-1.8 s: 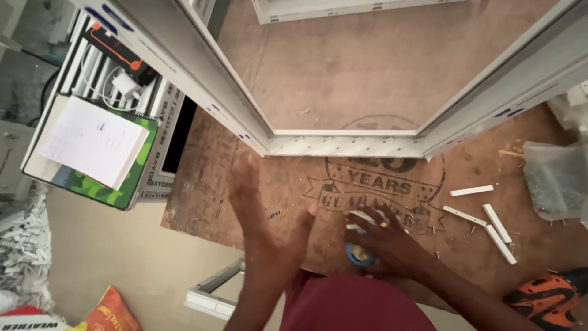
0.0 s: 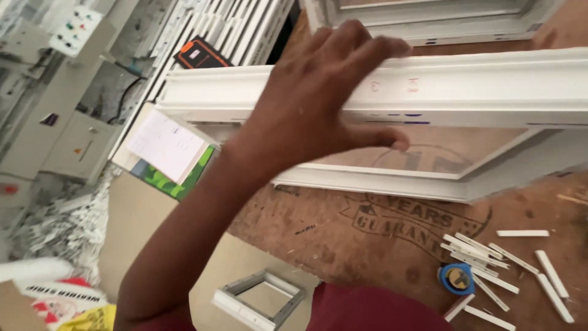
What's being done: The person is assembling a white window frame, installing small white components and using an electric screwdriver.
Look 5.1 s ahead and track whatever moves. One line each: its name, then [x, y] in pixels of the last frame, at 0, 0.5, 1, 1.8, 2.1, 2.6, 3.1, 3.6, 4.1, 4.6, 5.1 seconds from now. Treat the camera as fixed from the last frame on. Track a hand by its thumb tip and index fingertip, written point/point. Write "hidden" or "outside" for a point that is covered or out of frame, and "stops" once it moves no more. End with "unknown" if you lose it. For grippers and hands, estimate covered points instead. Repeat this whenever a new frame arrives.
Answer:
white window frame with mesh: [404, 138] [386, 141] [386, 141] [382, 126] [385, 83] [395, 126] [399, 132] [393, 117] [373, 125] stops
small white plastic strip: hidden hidden hidden hidden hidden hidden hidden hidden [477, 255] [478, 261] [398, 262]
left hand: [401, 140]/[402, 44] [250, 99]/[252, 58] [254, 178]/[237, 174] [242, 153]/[227, 153] [267, 43]/outside [372, 108]/[367, 109] [391, 126]/[378, 128] [385, 97]/[359, 101] [402, 221]/[414, 231] [403, 287]/[406, 272] [389, 292]/[386, 262]

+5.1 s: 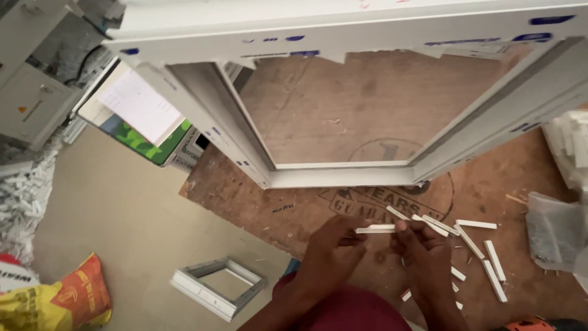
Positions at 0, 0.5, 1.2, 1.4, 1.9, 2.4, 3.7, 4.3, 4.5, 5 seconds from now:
small white plastic strip: [376, 229] [314, 213] [285, 184] [285, 183] [285, 184] [289, 185] [291, 182] [300, 183] [308, 180] [309, 178]
left hand: [369, 250]/[368, 223] [305, 211]/[296, 203] [279, 176]/[265, 170] [277, 175]/[262, 168] [279, 175]/[266, 170] [282, 174]/[268, 171] [286, 175]/[267, 170] [298, 177]/[284, 178] [303, 173]/[286, 169] [308, 172]/[291, 166]
right hand: [402, 227]/[398, 228] [329, 226]/[333, 218] [296, 193]/[291, 187] [295, 192]/[291, 186] [300, 192]/[295, 186] [299, 195]/[291, 186] [300, 192]/[295, 178] [448, 238]/[453, 231] [524, 267]/[528, 264] [513, 270]/[517, 263]

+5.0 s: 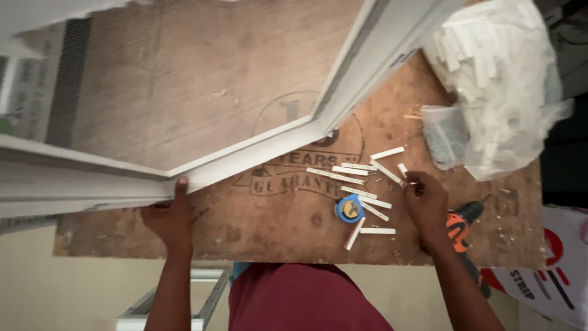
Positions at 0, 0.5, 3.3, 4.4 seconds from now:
orange and black electric screwdriver: [459, 230] [459, 230] [409, 208] outside
small white plastic strip: [190, 186] [193, 183] [181, 208] [167, 211]
left hand: [183, 181]/[161, 181] [187, 178]/[161, 178] [172, 201]/[144, 204] [162, 205]/[125, 204]
right hand: [407, 184]/[408, 175] [449, 176]/[448, 168] [453, 200]/[445, 179] [154, 243]/[175, 200]

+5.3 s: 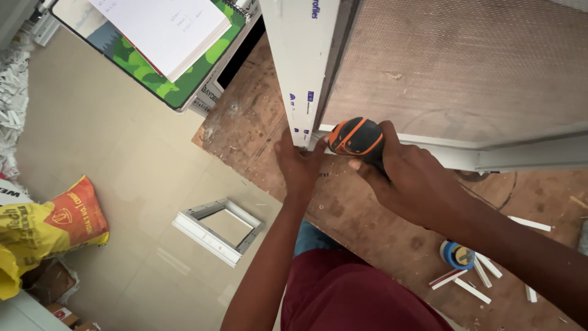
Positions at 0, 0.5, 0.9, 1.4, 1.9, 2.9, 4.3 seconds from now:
orange and black electric screwdriver: [356, 140] [350, 142] [348, 142] [344, 142] [344, 142] outside outside
left hand: [326, 139]/[302, 124] [323, 139]/[302, 122] [321, 139]/[297, 120] [318, 139]/[292, 118] [318, 138]/[290, 117] [372, 196]/[364, 183] [583, 274]/outside
right hand: [349, 167]/[376, 141] [347, 170]/[370, 145] [341, 168]/[369, 142] [340, 169]/[367, 144] [339, 170]/[364, 143] outside outside

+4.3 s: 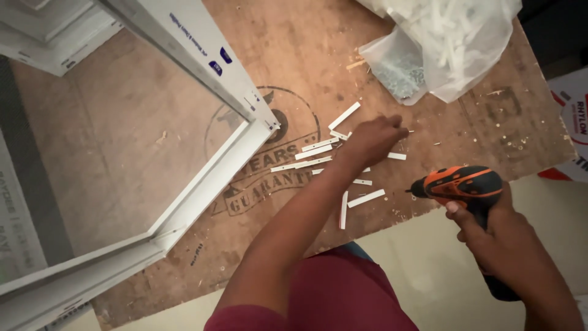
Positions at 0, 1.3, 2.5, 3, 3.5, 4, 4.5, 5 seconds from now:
orange and black electric screwdriver: [464, 187] [482, 208] [321, 214] [210, 264] [166, 285] [89, 306] [84, 309] [72, 316]
small metal screw: hidden hidden [236, 214] [197, 256] [179, 271] hidden hidden hidden
left hand: [392, 138]/[402, 134] [442, 152]/[442, 148] [237, 215]/[232, 209] [198, 257]/[191, 252] [185, 271]/[176, 269] [156, 291]/[132, 301] [168, 282]/[127, 293] [165, 281]/[128, 291]
right hand: [449, 206]/[480, 195] [464, 224]/[487, 215] [323, 246]/[317, 221] [219, 295]/[216, 263] [174, 316]/[176, 282] outside/[107, 290] outside/[99, 296] outside/[90, 301]

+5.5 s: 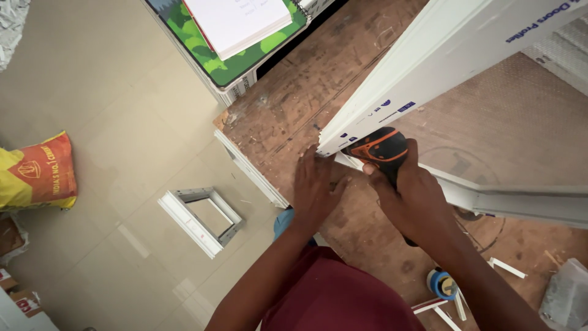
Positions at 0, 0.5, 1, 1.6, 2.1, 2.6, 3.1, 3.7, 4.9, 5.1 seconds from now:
orange and black electric screwdriver: [380, 148] [380, 147] [378, 146] [381, 143] [480, 223] [507, 327] outside outside hidden hidden
small white plastic strip: [437, 239] [437, 239] [437, 239] [437, 239] [437, 239] [437, 239] [437, 239] [435, 249] [354, 157] [354, 157]
left hand: [347, 179]/[331, 151] [347, 179]/[330, 154] [346, 179]/[330, 153] [346, 180]/[332, 149] [348, 186]/[338, 154] [347, 194]/[350, 167] [349, 192]/[350, 176] [345, 181]/[325, 164] [356, 160]/[328, 142] [355, 160]/[328, 142]
right hand: [369, 170]/[396, 155] [366, 168]/[394, 158] [367, 166]/[395, 154] [369, 166]/[393, 153] [456, 248]/[463, 221] unknown

